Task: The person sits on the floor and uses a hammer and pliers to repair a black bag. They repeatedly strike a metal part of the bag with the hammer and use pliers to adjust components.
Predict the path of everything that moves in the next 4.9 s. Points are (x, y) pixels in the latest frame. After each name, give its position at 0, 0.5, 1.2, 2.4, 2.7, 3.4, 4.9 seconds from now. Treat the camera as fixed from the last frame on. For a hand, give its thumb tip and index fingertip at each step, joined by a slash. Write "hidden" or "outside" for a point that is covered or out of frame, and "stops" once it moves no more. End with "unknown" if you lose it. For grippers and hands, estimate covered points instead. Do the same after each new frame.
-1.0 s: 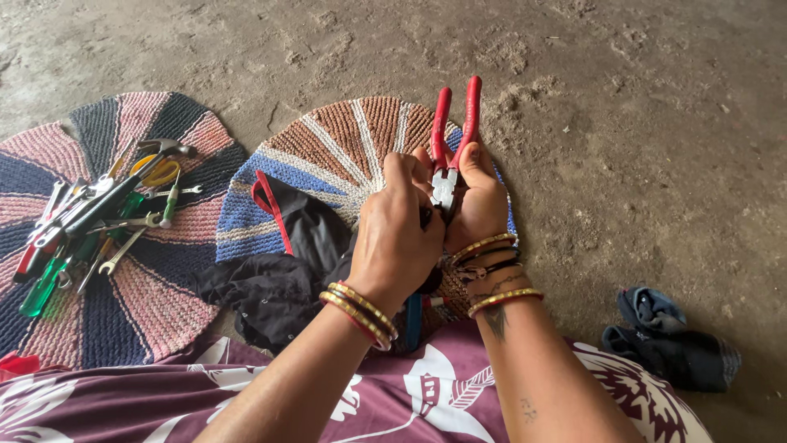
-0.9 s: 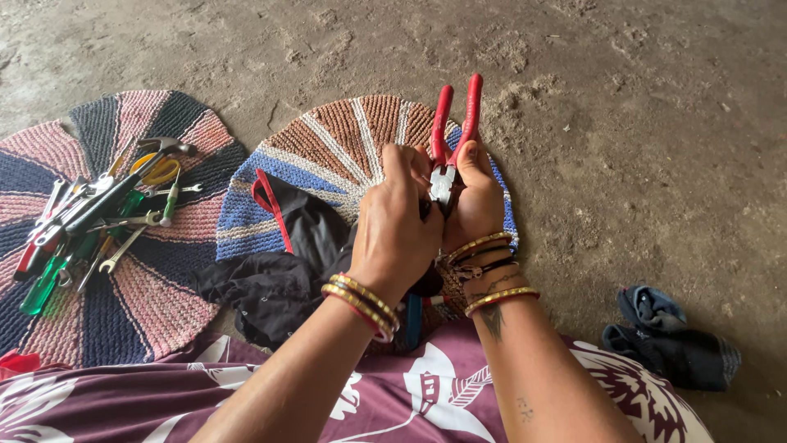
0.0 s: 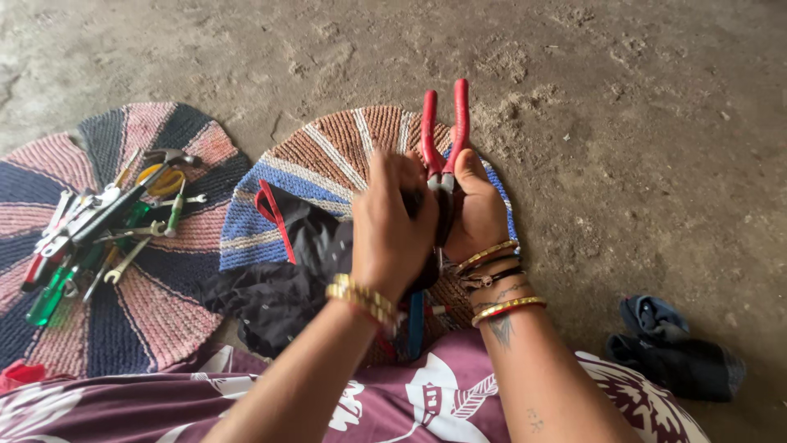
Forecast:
black dotted cloth: (289, 302) (289, 303) (292, 299) (304, 289) (305, 291) (280, 296) (281, 300)
left hand: (428, 189)/(405, 170) (434, 212)/(415, 190) (432, 178)/(412, 154) (404, 203)/(401, 198) (396, 200)/(391, 199) (417, 182)/(409, 176) (427, 196)/(405, 198)
right hand: (471, 152)/(445, 132) (473, 157)/(448, 142) (458, 161)/(441, 139) (480, 146)/(457, 125) (480, 146)/(458, 124) (472, 156)/(443, 135) (455, 173)/(422, 181)

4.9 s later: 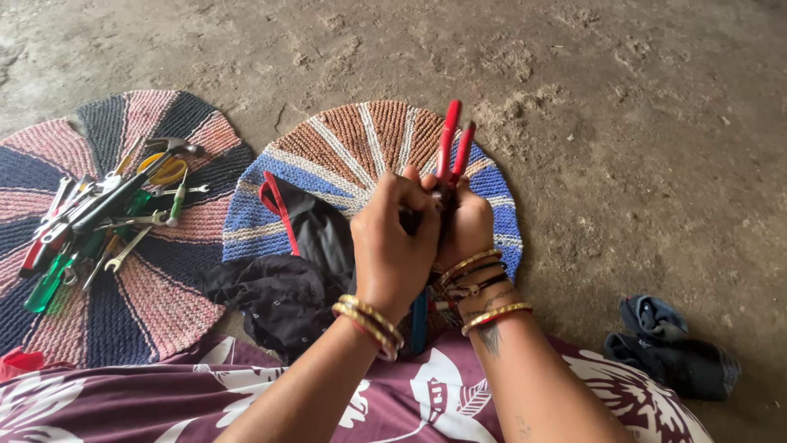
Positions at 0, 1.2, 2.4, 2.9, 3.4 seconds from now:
red-handled pliers: (449, 175) (196, 192) (182, 196) (178, 188) (155, 173)
black dotted cloth: (285, 298) (253, 312) (245, 309) stops
pile of hand tools: (108, 218) (108, 218) (92, 207) (96, 194) (95, 178)
left hand: (431, 196)/(409, 198) (145, 241)/(149, 238) (123, 224)/(65, 210) (169, 232)/(84, 207) (160, 206)/(109, 188)
right hand: (458, 172)/(426, 180) (189, 208)/(196, 197) (196, 196)/(218, 158) (147, 192)/(173, 188) (153, 191)/(153, 167)

